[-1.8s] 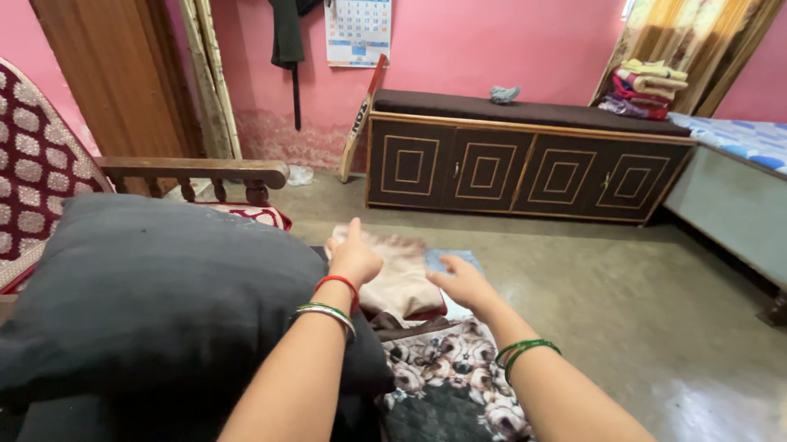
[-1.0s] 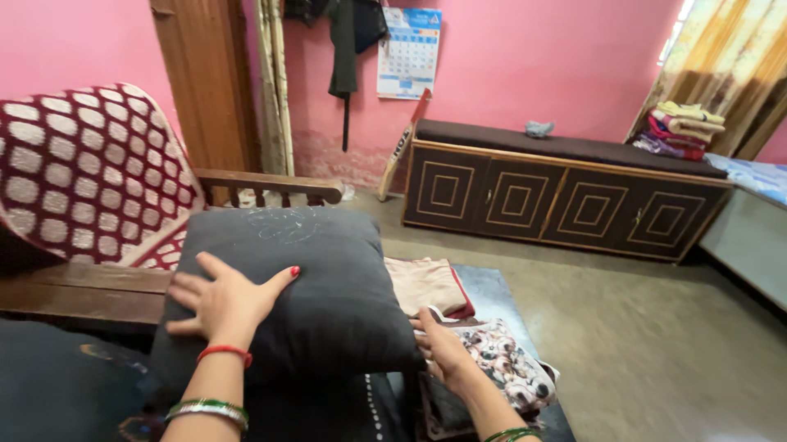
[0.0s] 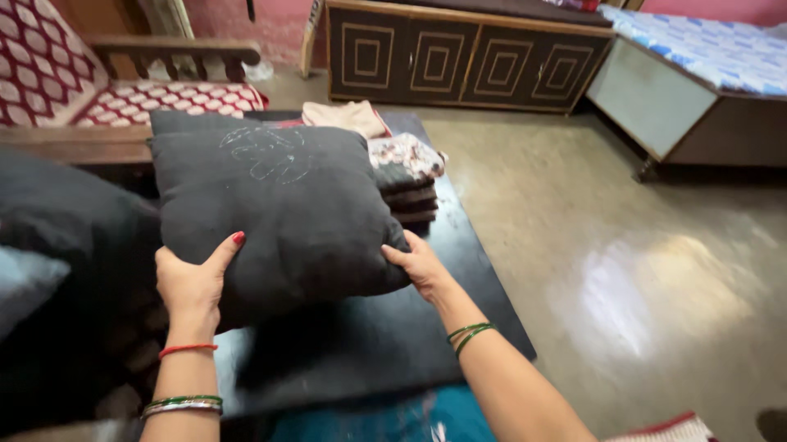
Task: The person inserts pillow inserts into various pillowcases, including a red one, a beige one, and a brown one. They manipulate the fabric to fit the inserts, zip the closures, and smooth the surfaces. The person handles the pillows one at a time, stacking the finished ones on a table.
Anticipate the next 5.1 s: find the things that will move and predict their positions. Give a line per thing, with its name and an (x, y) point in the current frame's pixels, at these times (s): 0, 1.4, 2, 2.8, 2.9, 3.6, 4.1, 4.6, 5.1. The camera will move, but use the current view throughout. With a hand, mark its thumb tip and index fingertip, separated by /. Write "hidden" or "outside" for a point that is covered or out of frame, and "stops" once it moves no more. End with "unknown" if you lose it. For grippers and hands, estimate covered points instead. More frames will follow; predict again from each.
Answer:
black pillow insert with faint white markings: (273, 215) (335, 281) stops
brown pillowcase with floral front: (403, 161) (384, 148) (371, 156) (349, 188) (339, 183) (314, 167) (288, 185) (249, 160) (263, 111)
left hand: (240, 238)/(188, 242) (360, 189)/(327, 176) (328, 187)/(312, 191) (351, 211)/(313, 149) (330, 197)/(327, 169) (249, 82)/(241, 77) (314, 116)/(311, 63) (179, 67)/(120, 20) outside
right hand: (381, 249)/(379, 234) (372, 175)/(392, 166) (412, 162)/(411, 157) (401, 163)/(392, 157) (416, 151)/(393, 142) (408, 154)/(407, 141) (338, 57)/(333, 35) (284, 180)/(291, 166) (356, 18)/outside

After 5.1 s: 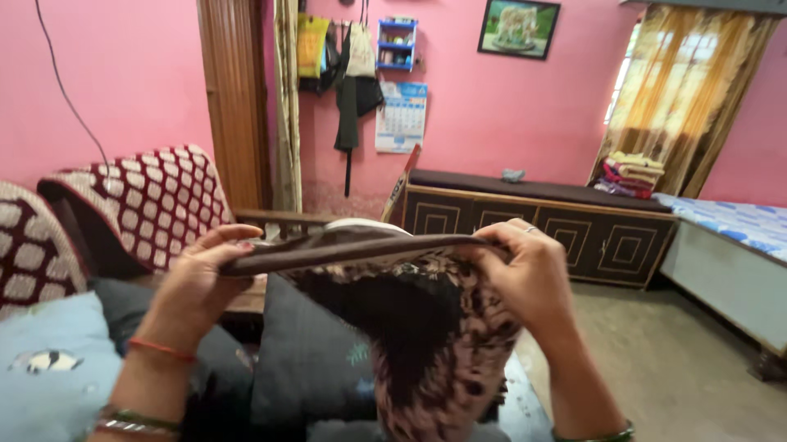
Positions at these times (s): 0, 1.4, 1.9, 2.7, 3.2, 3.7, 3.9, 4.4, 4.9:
black pillow insert with faint white markings: (357, 433) (357, 433) outside outside outside outside outside outside outside
brown pillowcase with floral front: (400, 313) (342, 366) (336, 352) (336, 352) (335, 338) (341, 333) (342, 334) (352, 336) (355, 341)
left hand: (237, 247)/(248, 237) outside/(235, 434) outside outside (368, 395)/(358, 380) (380, 375)/(393, 364) (382, 375)/(394, 381) (366, 401)/(391, 388) (333, 401)/(323, 391)
right hand: (470, 252)/(476, 238) (431, 433)/(433, 408) outside (452, 440)/(455, 434) (437, 434)/(463, 436) (428, 438)/(444, 417) (414, 439)/(424, 417) (424, 421)/(429, 405) (403, 424)/(410, 403)

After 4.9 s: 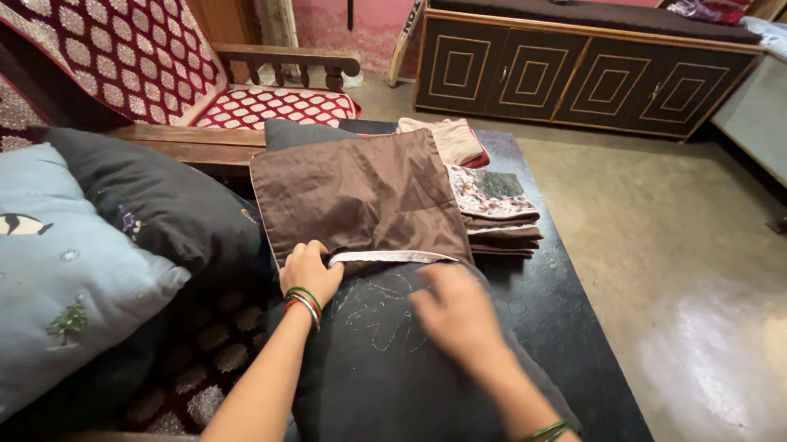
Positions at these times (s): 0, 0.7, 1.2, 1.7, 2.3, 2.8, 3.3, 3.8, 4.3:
black pillow insert with faint white markings: (400, 366) (430, 362) (462, 358) (458, 354) (465, 368) (470, 334) (485, 328) (467, 335) (446, 350)
left hand: (337, 264)/(325, 254) (326, 263)/(320, 245) (315, 288)/(311, 282) (347, 281)/(351, 275) (356, 259)/(359, 264) (361, 255)/(356, 260) (397, 288)/(381, 276) (351, 314)/(332, 293) (366, 343)/(348, 334)
right hand: (417, 295)/(425, 273) (301, 383)/(289, 358) (375, 351)/(363, 326) (374, 340)/(363, 315) (392, 306)/(381, 266) (383, 304)/(391, 273) (417, 273)/(424, 262) (362, 291)/(377, 275) (512, 300)/(509, 280)

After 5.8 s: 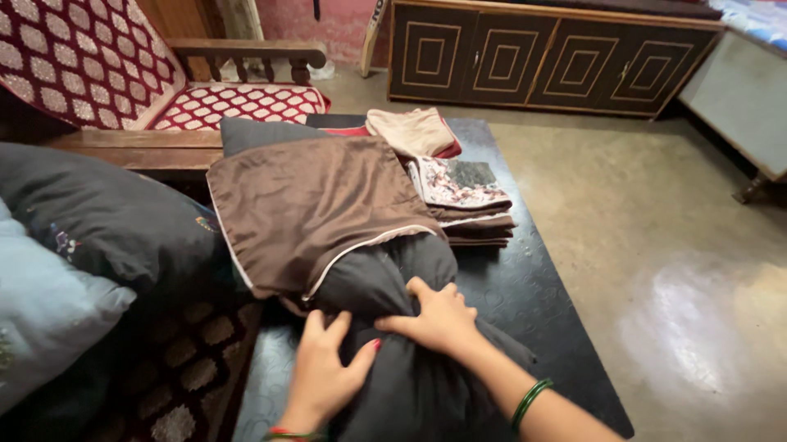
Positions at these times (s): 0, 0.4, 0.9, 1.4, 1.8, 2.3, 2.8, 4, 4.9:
black pillow insert with faint white markings: (406, 350) (411, 336) (431, 344) (440, 335) (436, 340) (488, 344) (520, 369) (472, 377) (465, 384)
brown pillowcase with floral front: (314, 211) (315, 209) (319, 211) (325, 212) (335, 208) (322, 250) (329, 258) (335, 262) (352, 258)
left hand: (372, 342)/(346, 310) (375, 237)/(383, 218) (445, 217)/(439, 222) (467, 252)/(458, 251) (461, 290)/(454, 288) (465, 259)/(465, 256) (478, 303)/(482, 301) (453, 288)/(453, 266) (343, 357)/(344, 347)
right hand: (380, 329)/(411, 288) (364, 337)/(384, 306) (363, 348)/(373, 321) (356, 353)/(371, 313) (343, 355)/(360, 318) (419, 402)/(423, 377) (419, 412)/(402, 379) (417, 375)/(408, 344) (421, 371)/(433, 354)

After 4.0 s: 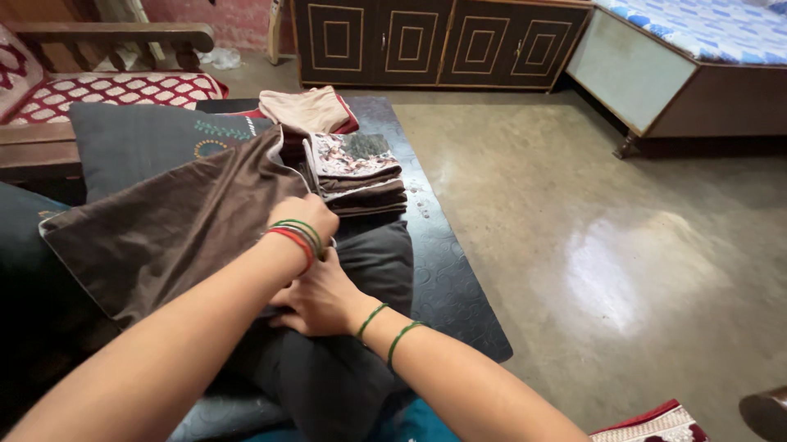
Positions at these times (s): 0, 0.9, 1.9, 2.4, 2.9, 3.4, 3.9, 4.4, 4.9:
black pillow insert with faint white markings: (332, 319) (315, 323) (255, 313) (260, 318) (283, 324) (279, 355) (343, 298) (333, 279) (354, 270)
brown pillowcase with floral front: (184, 233) (187, 222) (213, 209) (207, 218) (187, 228) (187, 228) (159, 220) (136, 249) (161, 265)
left hand: (315, 243)/(314, 224) (181, 317)/(180, 307) (154, 272)/(146, 260) (165, 293)/(161, 284) (196, 308)/(180, 297) (254, 310)/(252, 309) (237, 280)/(210, 255) (262, 210)/(231, 191) (287, 199)/(274, 202)
right hand: (277, 326)/(266, 300) (270, 319)/(281, 301) (288, 276)/(289, 270) (289, 274)/(294, 267) (298, 269)/(305, 262) (275, 286)/(292, 277) (259, 286)/(267, 287) (257, 323)/(255, 301) (276, 310)/(272, 282)

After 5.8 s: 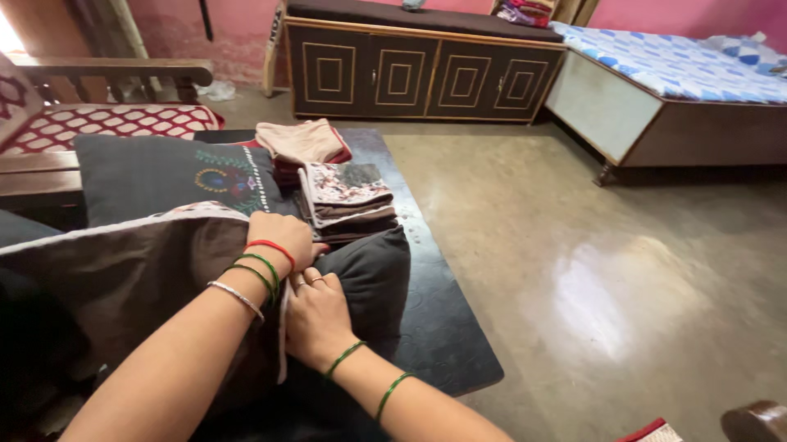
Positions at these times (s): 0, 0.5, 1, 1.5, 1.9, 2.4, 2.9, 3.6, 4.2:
black pillow insert with faint white markings: (350, 301) (362, 296) (353, 361) (352, 351) (338, 352) (338, 363) (316, 358) (278, 391) (296, 302)
brown pillowcase with floral front: (160, 282) (193, 245) (183, 284) (209, 272) (200, 262) (221, 283) (213, 265) (197, 275) (210, 184)
left hand: (328, 243)/(298, 242) (374, 217)/(348, 215) (370, 245)/(347, 233) (393, 233)/(374, 230) (332, 242)/(322, 234) (385, 221)/(372, 237) (276, 267)/(251, 253) (138, 292)/(70, 313) (241, 257)/(179, 214)
right hand: (281, 325)/(288, 297) (284, 310)/(280, 277) (308, 314)/(317, 292) (302, 324)/(296, 285) (309, 310)/(311, 283) (304, 324)/(305, 305) (302, 278)/(315, 269) (307, 302)/(321, 299) (327, 238)/(322, 250)

